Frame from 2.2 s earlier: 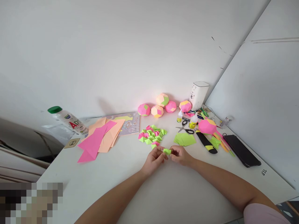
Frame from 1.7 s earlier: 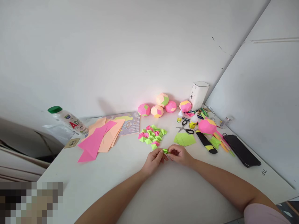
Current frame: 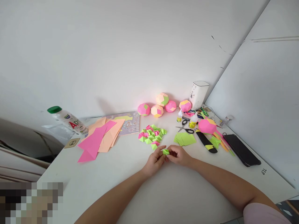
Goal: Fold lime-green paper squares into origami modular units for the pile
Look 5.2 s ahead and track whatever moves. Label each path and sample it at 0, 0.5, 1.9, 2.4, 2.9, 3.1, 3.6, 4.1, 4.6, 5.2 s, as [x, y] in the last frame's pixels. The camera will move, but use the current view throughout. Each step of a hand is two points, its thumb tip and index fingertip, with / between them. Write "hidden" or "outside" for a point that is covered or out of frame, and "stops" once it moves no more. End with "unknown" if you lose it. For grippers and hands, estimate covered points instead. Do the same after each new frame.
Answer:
left hand: [166, 155]/[167, 147] [167, 159]/[170, 150] [164, 150]/[164, 152] [165, 152]/[166, 150] [165, 155]/[167, 148] [166, 156]/[169, 149] [166, 155]/[167, 147] [167, 159]/[170, 150] [164, 154]/[166, 148] [164, 150]/[166, 152]
right hand: [167, 156]/[168, 157] [170, 158]/[171, 158] [168, 158]/[171, 157] [169, 156]/[168, 157] [168, 155]/[168, 157] [168, 156]/[170, 156] [169, 151]/[170, 149] [170, 159]/[171, 159] [170, 155]/[168, 149] [169, 152]/[168, 155]

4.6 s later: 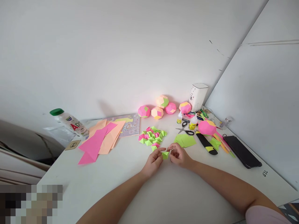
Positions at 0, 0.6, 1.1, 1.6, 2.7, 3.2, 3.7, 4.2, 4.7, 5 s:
lime-green folded origami unit: [165, 154] [166, 153] [165, 154] [164, 153] [158, 152] [152, 136] hidden hidden hidden hidden
lime-green paper square: [188, 141] [188, 141] [188, 141] [188, 141] [188, 141] [188, 141] [188, 141] [178, 140] stops
left hand: [164, 155]/[166, 150] [164, 152]/[166, 154] [164, 153]/[165, 152] [164, 153]/[164, 149] [179, 191]/[185, 181] [179, 190]/[186, 180] [179, 191]/[187, 181] [179, 190]/[187, 181] [179, 189]/[186, 181] [179, 183]/[184, 180]
right hand: [170, 157]/[168, 151] [169, 153]/[168, 157] [168, 153]/[169, 155] [168, 154]/[169, 156] [162, 150]/[161, 153] [151, 142]/[150, 144] [161, 156]/[157, 157] [176, 144]/[177, 137] [180, 141]/[180, 137] [182, 141]/[180, 135]

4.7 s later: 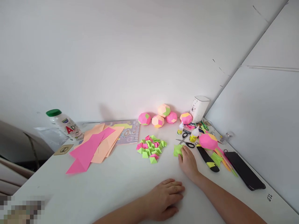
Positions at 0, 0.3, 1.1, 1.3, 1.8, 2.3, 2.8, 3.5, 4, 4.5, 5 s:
lime-green paper square: [179, 150] [179, 150] [178, 151] [178, 151] [178, 150] [178, 150] [178, 150] [166, 166] stops
left hand: [178, 213]/[187, 202] [178, 204]/[185, 202] [172, 181]/[176, 185] [172, 181]/[176, 185] [173, 180]/[177, 185] [172, 181]/[176, 185] [171, 176]/[174, 181] [164, 165]/[170, 168] [166, 169]/[166, 169] stops
right hand: [180, 154]/[180, 149] [181, 154]/[180, 146] [176, 154]/[179, 148] [176, 153]/[179, 149] [177, 153]/[179, 149] [179, 155]/[178, 150] [180, 152]/[178, 151] [168, 170]/[165, 170] [167, 169]/[169, 173] [169, 166]/[169, 156] [167, 167]/[168, 167]

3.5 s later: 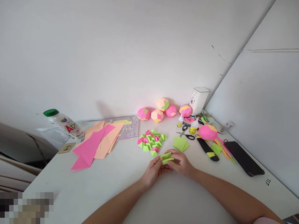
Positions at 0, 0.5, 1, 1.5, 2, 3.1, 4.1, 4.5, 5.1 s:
left hand: [164, 157]/[170, 160] [167, 161]/[167, 161] [166, 158]/[166, 161] [167, 159]/[167, 162] [167, 159]/[167, 161] [167, 159]/[167, 164] [169, 160]/[167, 166] stops
right hand: [169, 162]/[166, 162] [168, 161]/[170, 164] [170, 158]/[169, 148] [168, 159]/[169, 159] stops

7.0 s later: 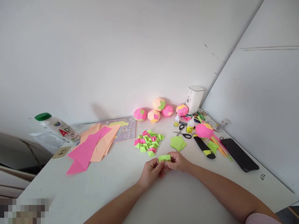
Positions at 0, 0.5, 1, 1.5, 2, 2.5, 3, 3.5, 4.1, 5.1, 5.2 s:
left hand: [164, 161]/[164, 169] [164, 161]/[163, 170] [162, 158]/[160, 166] [166, 164]/[163, 168] [162, 158]/[161, 160] [163, 158]/[159, 162] [160, 156]/[160, 158] [162, 158]/[160, 157] [161, 155]/[161, 161] [165, 161]/[163, 164] [165, 160]/[163, 165]
right hand: [165, 164]/[167, 165] [168, 165]/[167, 165] [166, 159]/[167, 158] [166, 165]/[166, 165] [166, 162]/[167, 162] [169, 154]/[171, 156] [165, 158]/[166, 159] [165, 159]/[166, 159] [164, 165]/[164, 163] [165, 160]/[167, 162] [166, 160]/[167, 162]

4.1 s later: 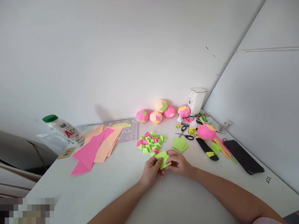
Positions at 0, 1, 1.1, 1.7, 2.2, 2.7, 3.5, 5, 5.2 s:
left hand: [163, 157]/[164, 162] [168, 163]/[166, 165] [168, 162]/[166, 167] [168, 162]/[166, 167] [166, 162]/[166, 164] [167, 162]/[166, 167] [168, 163]/[166, 169] stops
right hand: [167, 167]/[167, 165] [168, 162]/[170, 163] [168, 162]/[170, 163] [168, 161]/[170, 158] [167, 160]/[170, 163] [167, 159]/[171, 163] [168, 159]/[171, 165] [169, 165]/[169, 165] [169, 166]/[170, 166]

